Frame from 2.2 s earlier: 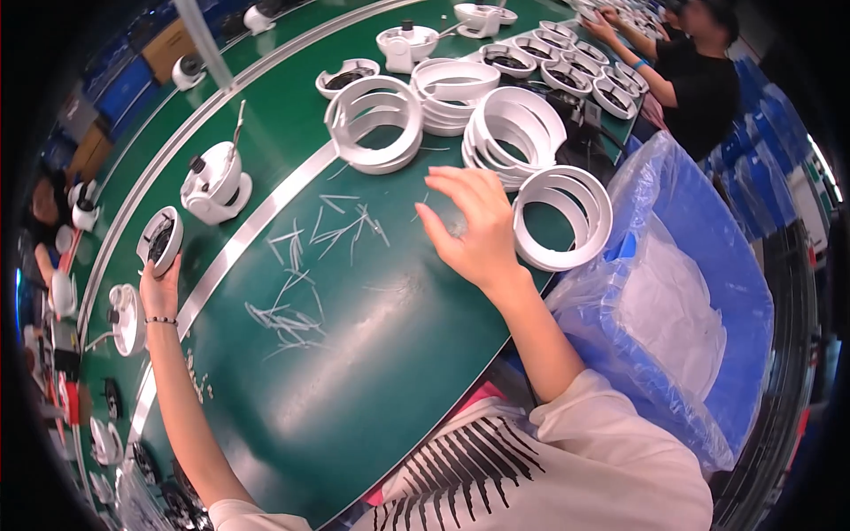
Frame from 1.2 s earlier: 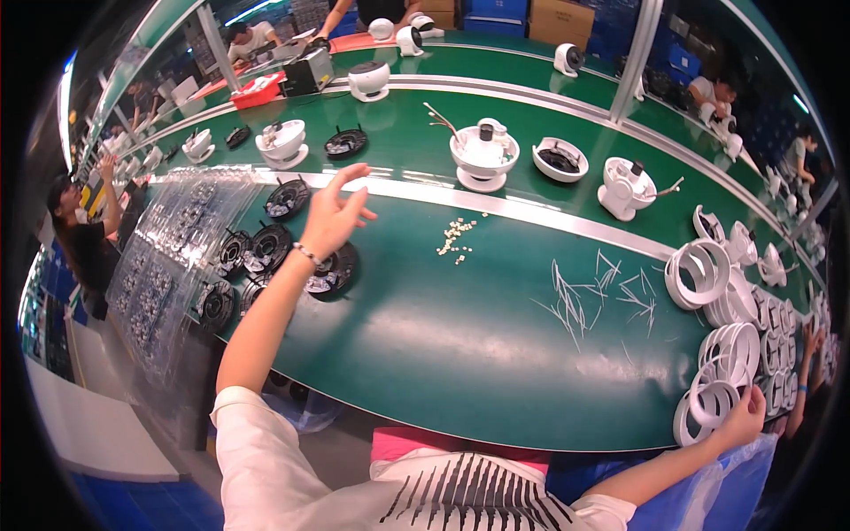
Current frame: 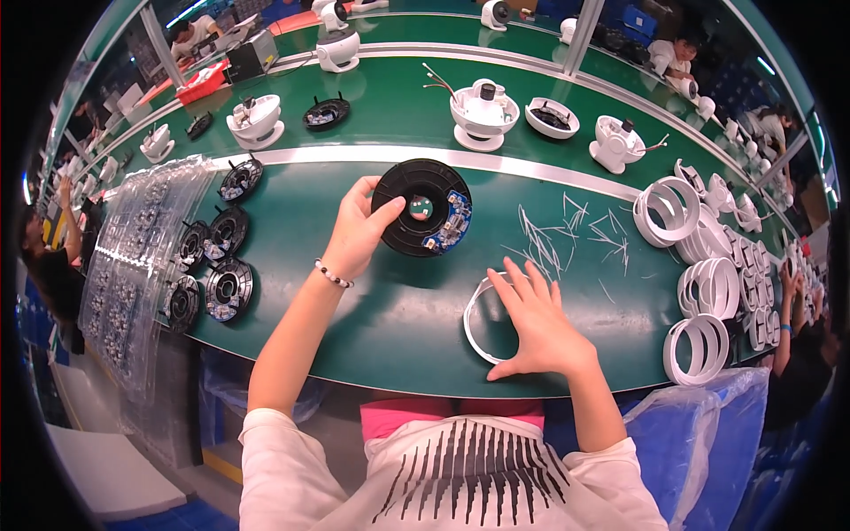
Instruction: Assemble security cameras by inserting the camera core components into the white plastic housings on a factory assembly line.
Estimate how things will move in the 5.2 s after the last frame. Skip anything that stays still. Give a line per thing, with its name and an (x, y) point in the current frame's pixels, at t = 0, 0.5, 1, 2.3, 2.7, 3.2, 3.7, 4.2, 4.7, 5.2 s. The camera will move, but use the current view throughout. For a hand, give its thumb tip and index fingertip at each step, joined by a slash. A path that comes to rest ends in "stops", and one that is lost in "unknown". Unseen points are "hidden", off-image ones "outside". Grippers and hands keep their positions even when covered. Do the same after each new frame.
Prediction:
black round camera core: (421, 207) (446, 219) (394, 250) (431, 245) (404, 303) (451, 238) (514, 228) (601, 87) (625, 154) (625, 154)
white plastic housing ring: (502, 319) (466, 229) (409, 247) (433, 247) (408, 300) (451, 240) (518, 231) (600, 89) (625, 156) (625, 156)
black round camera core: (325, 114) (325, 114) (325, 114) (325, 114) (325, 114) (325, 114) (325, 114) (325, 114) (489, 113) (477, 130)
left hand: (402, 199)/(397, 186) (449, 244)/(437, 195) (392, 216)/(431, 225) (400, 211)/(448, 217) (457, 237)/(491, 233) (419, 210)/(461, 202) (471, 188)/(507, 207) (538, 100)/(540, 108) (471, 95)/(465, 85) (450, 117)/(456, 111)
right hand: (497, 368)/(499, 271) (459, 261)/(508, 203) (417, 314)/(461, 210) (425, 305)/(469, 206) (459, 309)/(505, 221) (432, 298)/(486, 213) (531, 271)/(534, 246) (574, 268)/(595, 228) (574, 272)/(592, 237) (645, 260)/(656, 254)

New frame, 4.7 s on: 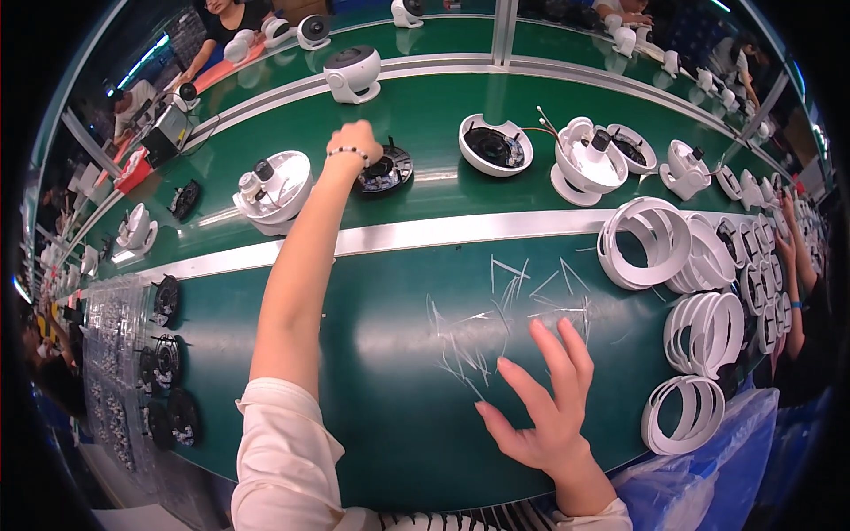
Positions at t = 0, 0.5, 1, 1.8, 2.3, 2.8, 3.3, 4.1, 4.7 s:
black round camera core: (382, 170) (355, 200) (307, 336) (318, 304) (322, 317) (318, 320) (310, 339) (312, 418) (300, 432)
white plastic housing ring: hidden (732, 367) (717, 335) (360, 472) (381, 447) (394, 437) (390, 421) (315, 423) (306, 432)
left hand: (372, 142)/(366, 130) (333, 195)/(343, 181) (287, 336)/(298, 316) (290, 307)/(291, 290) (304, 316)/(299, 294) (307, 318)/(301, 295) (309, 333)/(295, 308) (286, 344)/(336, 345) (277, 346)/(339, 351)
right hand: (487, 400)/(503, 363) (598, 360)/(611, 359) (702, 360)/(733, 354) (399, 499)/(377, 497) (407, 486)/(404, 473) (415, 474)/(425, 418) (397, 446)/(424, 362) (341, 451)/(359, 334) (344, 460)/(334, 354)

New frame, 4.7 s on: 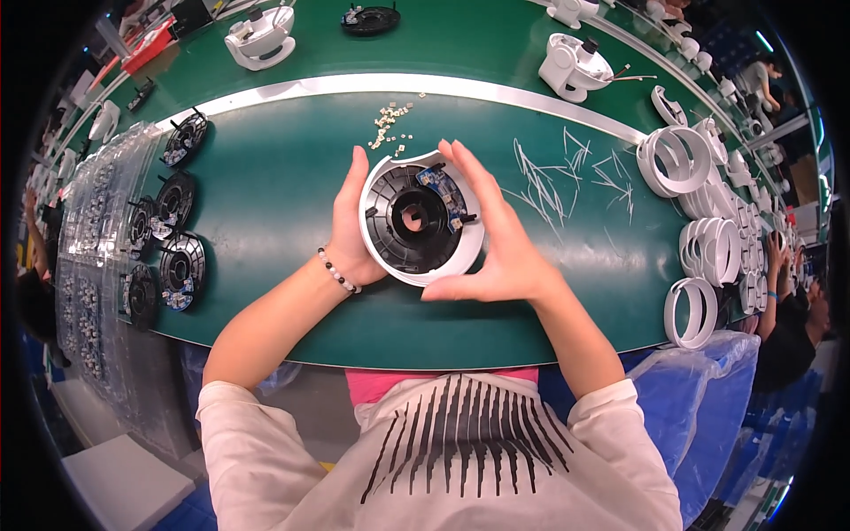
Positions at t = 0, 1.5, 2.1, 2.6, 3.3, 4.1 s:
black round camera core: (414, 218) (567, 57) (614, 65) stops
white plastic housing ring: (421, 219) (555, 59) (614, 67) stops
black round camera core: (369, 20) (369, 20) (415, 30) (429, 28) (398, 154) (401, 164)
white plastic housing ring: (691, 312) (691, 312) (683, 320) (684, 316) (726, 296) (503, 270)
left hand: (362, 145)/(438, 158) (475, 32)/(490, 46) outside (447, 6)/outside (404, 120)/(395, 83) (353, 155)/(373, 144)
right hand: (427, 286)/(461, 140) (684, 241)/(714, 227) (660, 309)/(673, 301) (661, 317)/(669, 311) (712, 294)/(709, 303) (513, 320)/(493, 213)

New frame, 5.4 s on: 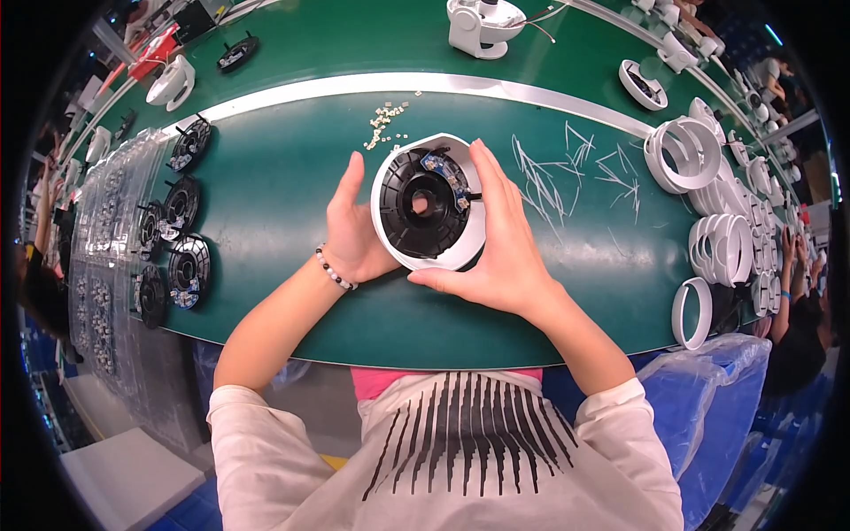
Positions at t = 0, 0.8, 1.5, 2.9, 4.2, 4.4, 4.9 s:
black round camera core: (424, 202) (416, 195) (424, 202) (449, 169) (592, 49) stops
white plastic housing ring: (430, 206) (468, 163) (426, 196) (445, 140) (592, 52) stops
black round camera core: (238, 53) (238, 53) (238, 53) (238, 53) (332, 48) (367, 38) (426, 79)
white plastic housing ring: (692, 313) (692, 313) (692, 313) (692, 313) (685, 323) (691, 318) (573, 288)
left hand: (359, 151)/(444, 160) (362, 136)/(449, 147) (366, 146)/(450, 163) (377, 159)/(439, 198) (344, 31)/(335, 21) (362, 26)/(349, 5) (404, 81)/(390, 51)
right hand: (422, 280)/(480, 146) (455, 233)/(520, 108) (428, 284)/(442, 134) (478, 175)/(490, 130) (661, 346)/(670, 334) (670, 321)/(683, 317) (518, 285)/(534, 227)

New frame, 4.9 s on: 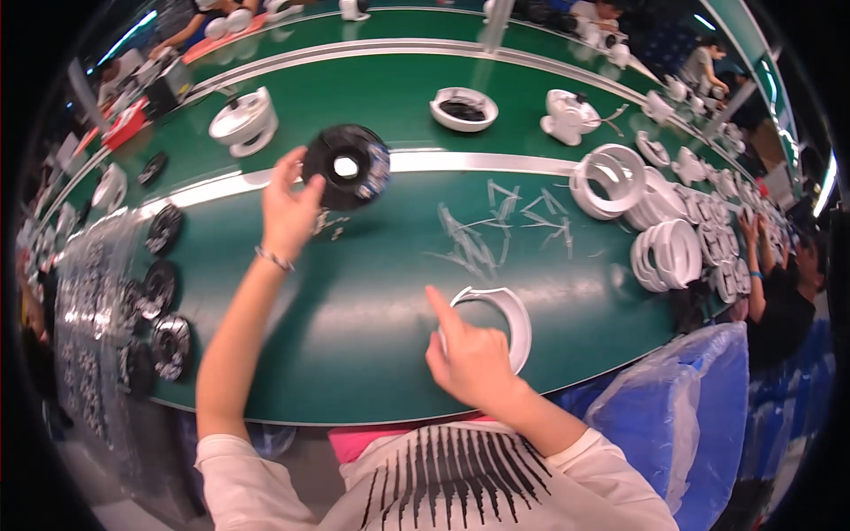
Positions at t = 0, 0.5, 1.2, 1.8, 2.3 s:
black round camera core: (345, 167) (327, 240) (346, 294) (337, 299) (337, 304)
white plastic housing ring: (486, 332) (462, 336) (338, 302) (330, 307) (331, 309)
left hand: (318, 176)/(305, 149) (313, 254)/(291, 223) (285, 251)/(357, 243) (290, 251)/(344, 248) (299, 255)/(356, 252)
right hand: (438, 340)/(437, 285) (473, 382)/(478, 281) (377, 356)/(399, 212) (366, 364)/(371, 234) (365, 365)/(357, 255)

